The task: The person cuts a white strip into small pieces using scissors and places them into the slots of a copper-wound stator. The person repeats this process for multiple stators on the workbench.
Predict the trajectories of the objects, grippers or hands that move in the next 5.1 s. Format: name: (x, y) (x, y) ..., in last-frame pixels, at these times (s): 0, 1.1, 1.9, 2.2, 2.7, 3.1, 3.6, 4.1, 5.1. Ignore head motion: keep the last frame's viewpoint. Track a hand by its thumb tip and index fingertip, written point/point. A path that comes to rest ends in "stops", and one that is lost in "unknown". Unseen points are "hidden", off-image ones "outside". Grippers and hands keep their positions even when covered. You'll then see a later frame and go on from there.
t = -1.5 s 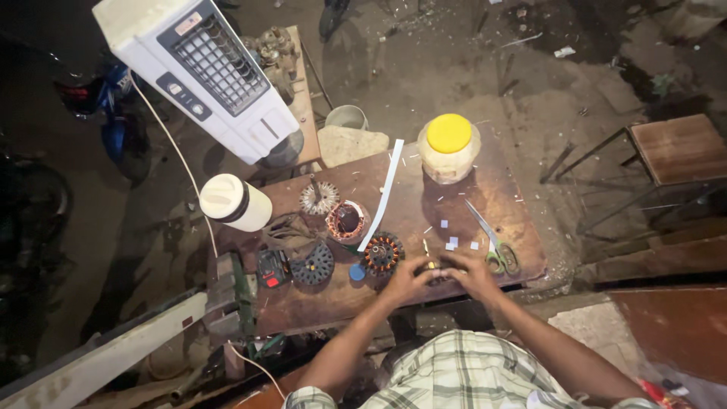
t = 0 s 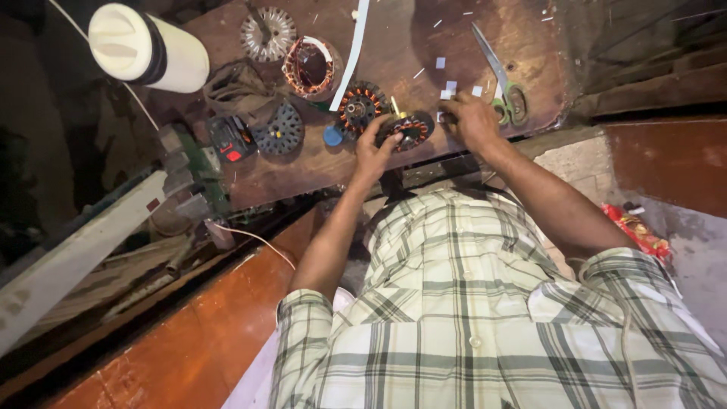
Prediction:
green-handled scissors: (501, 80) (501, 80) (501, 80) (501, 80) (491, 71) (487, 80) (449, 119) (451, 115) (507, 76)
small white paper piece: (442, 117) (425, 91) (444, 97) (444, 99) (439, 98) (432, 90) (433, 88) (430, 90) (440, 102)
left hand: (400, 135)/(393, 117) (423, 96)/(422, 84) (437, 104)/(440, 96) (439, 105)/(443, 95) (436, 100)/(438, 92) (429, 93)/(431, 84) (430, 93)/(430, 85) (431, 93)/(431, 85) (437, 105)/(439, 100)
right hand: (446, 120)/(441, 106) (474, 155)/(467, 136) (452, 98)/(446, 74) (450, 100)/(451, 71) (472, 96)/(479, 75) (482, 123)/(486, 82) (438, 161)/(448, 99) (444, 158)/(453, 101) (445, 99)/(439, 96)

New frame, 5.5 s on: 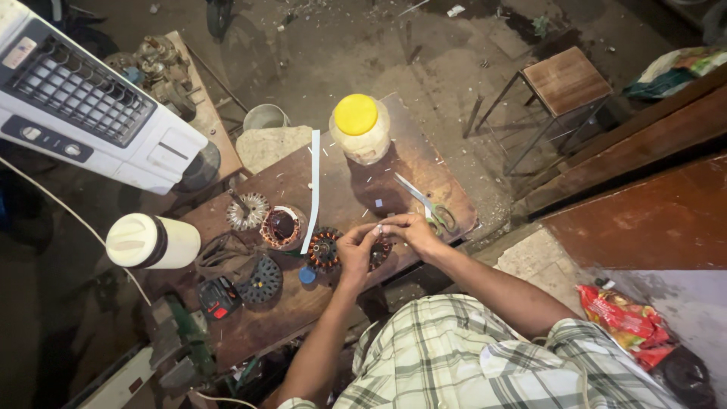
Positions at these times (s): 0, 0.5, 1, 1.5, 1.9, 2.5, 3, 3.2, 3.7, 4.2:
small white paper piece: (379, 228) (382, 224) (395, 216) (413, 224) (409, 224) (377, 246) (375, 237) (375, 233) (375, 237) hidden
left hand: (377, 229)/(378, 224) (379, 229)/(379, 224) (378, 236)/(364, 227) (374, 249)/(365, 236) (376, 248)/(366, 235) (380, 243)/(375, 232) (381, 241)/(376, 229) (377, 241)/(372, 229) (378, 240)/(375, 232) (384, 237)/(380, 228)
right hand: (385, 228)/(380, 225) (386, 226)/(384, 219) (400, 219)/(401, 215) (420, 221)/(416, 218) (415, 223)/(407, 213) (384, 247)/(379, 242) (389, 246)/(378, 238) (387, 239)/(381, 233) (385, 237)/(379, 232) (395, 240)/(380, 234)

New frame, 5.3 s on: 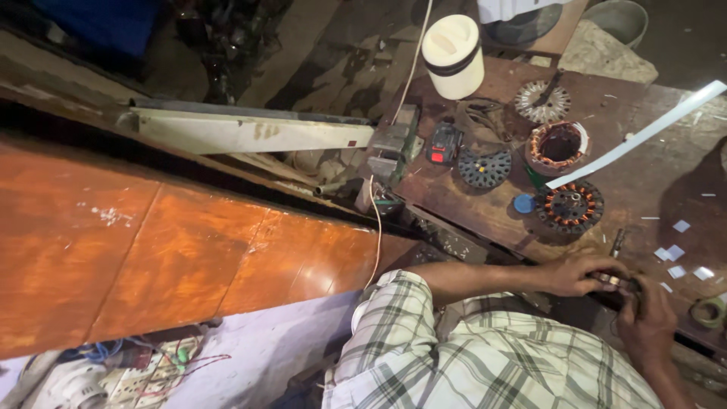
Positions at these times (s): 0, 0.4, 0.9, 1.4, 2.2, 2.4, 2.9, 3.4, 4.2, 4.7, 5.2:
copper-wound stator with shaft and yellow tape: (613, 282) (617, 283) (586, 262) (579, 269) (577, 268) (580, 268) (573, 291) (577, 293) (572, 263) (578, 266) (584, 268)
left hand: (611, 290)/(625, 275) (610, 289)/(624, 276) (585, 264)/(587, 243) (580, 273)/(587, 258) (580, 270)/(581, 259) (580, 271)/(581, 259) (572, 296)/(584, 282) (573, 300)/(585, 282) (579, 269)/(587, 256) (583, 267)/(586, 257) (583, 278)/(594, 264)
right hand: (629, 294)/(636, 283) (621, 287)/(630, 271) (631, 285)/(640, 281) (607, 291)/(617, 285) (602, 280)/(604, 271) (599, 282)/(597, 271) (587, 303)/(603, 283) (602, 306)/(616, 288) (601, 282)/(606, 274) (604, 278)/(606, 268) (600, 281)/(619, 269)

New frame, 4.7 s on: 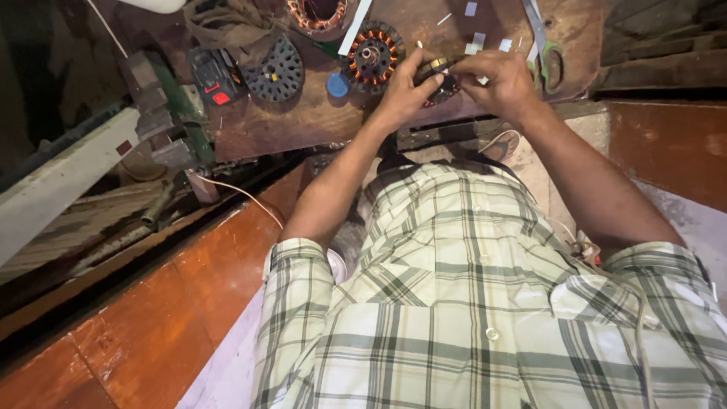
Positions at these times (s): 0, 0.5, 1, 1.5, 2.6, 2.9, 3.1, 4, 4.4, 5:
copper-wound stator with shaft and yellow tape: (437, 80) (440, 81) (447, 108) (443, 81) (441, 82) (433, 82) stops
small white paper piece: (471, 49) (471, 49) (471, 49) (477, 47) (455, 62) (465, 71) (455, 73) (443, 71) hidden hidden
left hand: (441, 79)/(438, 66) (447, 91)/(447, 68) (447, 114)/(447, 90) (445, 84)/(440, 53) (451, 62)/(448, 56) (437, 85)/(426, 55) (438, 84)/(435, 59) (438, 77)/(436, 64) (440, 80)/(438, 62) (442, 85)/(440, 67)
right hand: (460, 78)/(455, 68) (459, 83)/(466, 58) (467, 111)/(469, 84) (482, 52)/(485, 45) (463, 71)/(458, 53) (474, 75)/(470, 53) (466, 79)/(464, 66) (456, 76)/(451, 63) (460, 79)/(448, 69) (456, 75)/(461, 54)

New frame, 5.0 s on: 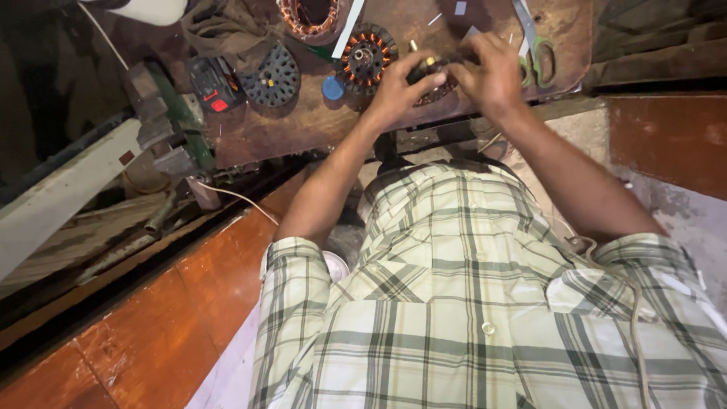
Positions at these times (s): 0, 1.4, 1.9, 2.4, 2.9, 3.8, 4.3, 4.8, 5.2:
copper-wound stator with shaft and yellow tape: (433, 78) (456, 82) stops
green-handled scissors: (530, 36) (530, 36) (530, 36) (534, 29) (482, 81) (529, 43) (538, 30) stops
small white paper piece: hidden (482, 63) (476, 60) (469, 49) (462, 40) (461, 48) (465, 56) (519, 37) (506, 25)
left hand: (441, 82)/(439, 63) (478, 71)/(476, 63) (471, 69)/(472, 63) (464, 55)/(464, 51) (455, 45)/(455, 41) (456, 54)/(455, 50) (459, 59)/(460, 55) (512, 47)/(514, 42) (501, 41)/(504, 35)
right hand: (455, 71)/(459, 50) (486, 70)/(485, 64) (481, 61)/(482, 46) (533, 61)/(545, 21) (468, 126)/(486, 63) (522, 75)/(530, 38) (476, 57)/(470, 50) (524, 40)/(519, 40) (513, 41)/(506, 28)

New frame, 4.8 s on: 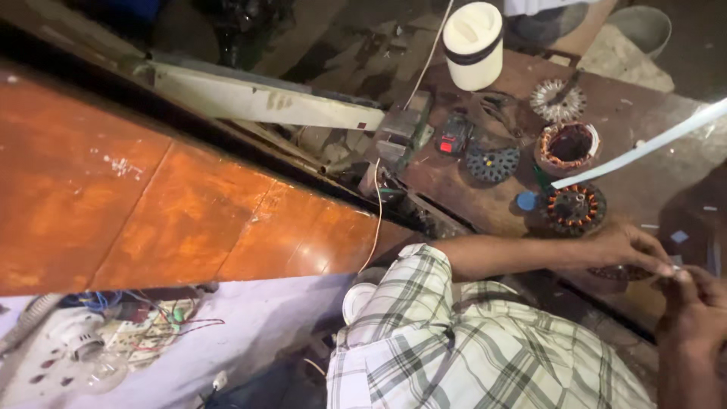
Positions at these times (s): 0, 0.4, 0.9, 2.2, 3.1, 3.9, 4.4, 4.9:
copper-wound stator with shaft and yellow tape: (619, 266) (619, 266) (659, 252) (612, 242) (617, 242) (625, 269) (621, 250) (614, 247)
small white paper piece: (676, 268) (672, 252) hidden (616, 245) (616, 245) hidden hidden hidden
left hand: (666, 269)/(668, 268) (660, 258)/(662, 257) (652, 262)/(657, 227) (603, 248)/(608, 236) (607, 249)/(613, 238) (593, 275)/(605, 261) (604, 246)/(605, 234) (596, 252)/(605, 234)
right hand: (678, 273)/(673, 271) (670, 266)/(670, 253) (688, 268)/(691, 270) (624, 256)/(627, 246) (621, 251)/(630, 244) (624, 284)/(650, 269) (649, 271)/(652, 263) (646, 268)/(648, 260)

